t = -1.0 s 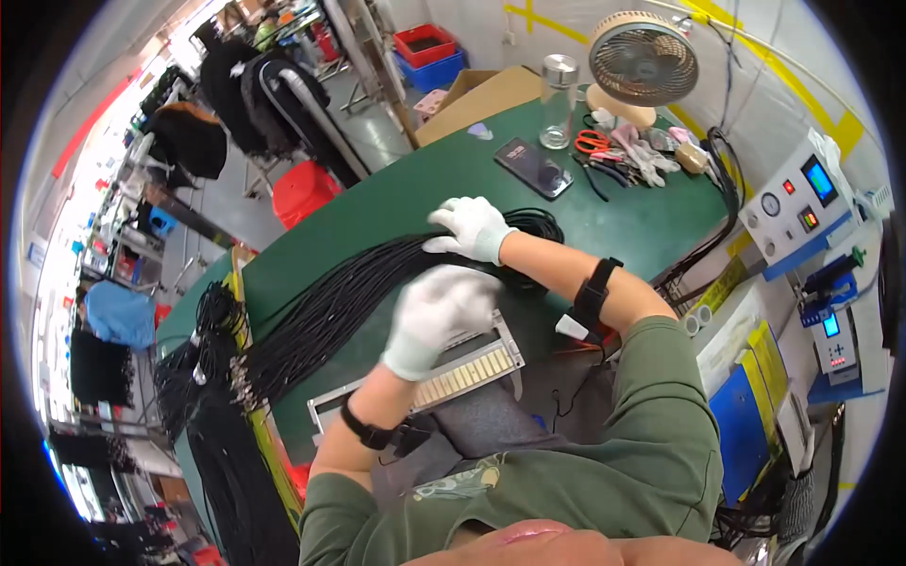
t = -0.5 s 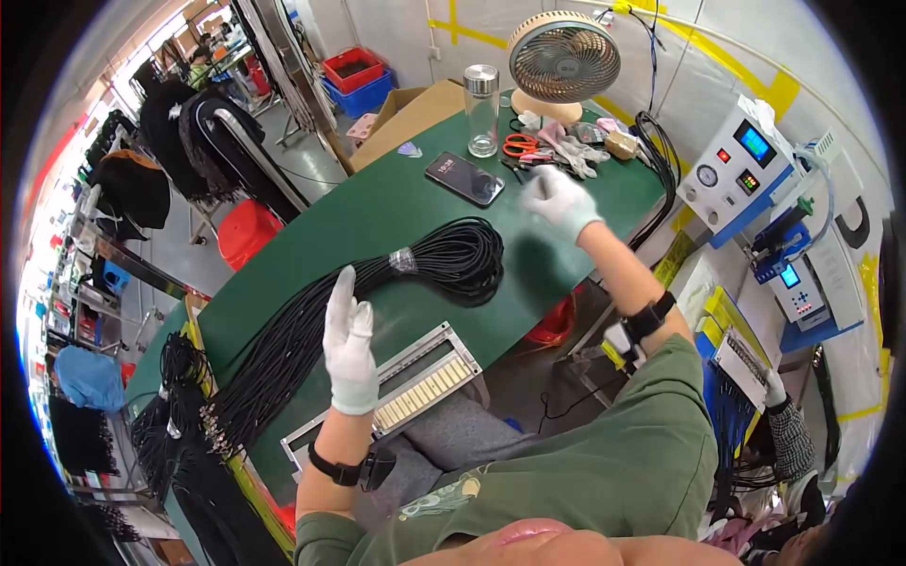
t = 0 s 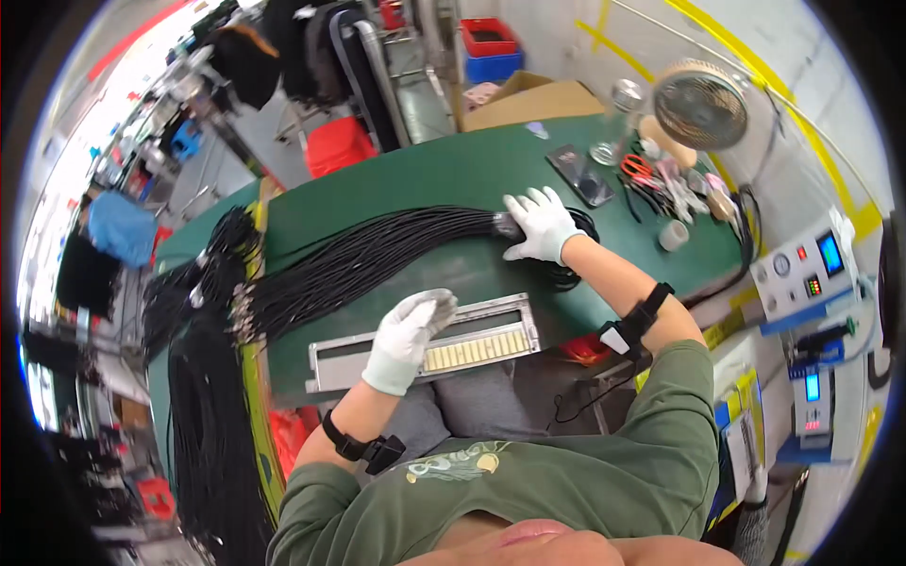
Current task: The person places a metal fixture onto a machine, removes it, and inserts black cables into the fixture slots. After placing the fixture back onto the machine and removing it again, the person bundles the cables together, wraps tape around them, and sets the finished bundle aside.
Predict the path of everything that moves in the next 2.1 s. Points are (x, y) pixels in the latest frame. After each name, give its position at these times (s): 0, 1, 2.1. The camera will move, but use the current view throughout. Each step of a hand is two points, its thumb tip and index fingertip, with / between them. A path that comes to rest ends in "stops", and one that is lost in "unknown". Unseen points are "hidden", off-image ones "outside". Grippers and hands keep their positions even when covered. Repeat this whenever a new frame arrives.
taped bundle of black cables: (403, 233) (163, 272) (173, 304)
left hand: (424, 303)/(439, 292) (109, 262)/(131, 219) (334, 347)/(343, 330)
right hand: (517, 250)/(523, 208) (479, 222)/(453, 171) (506, 219)/(522, 190)

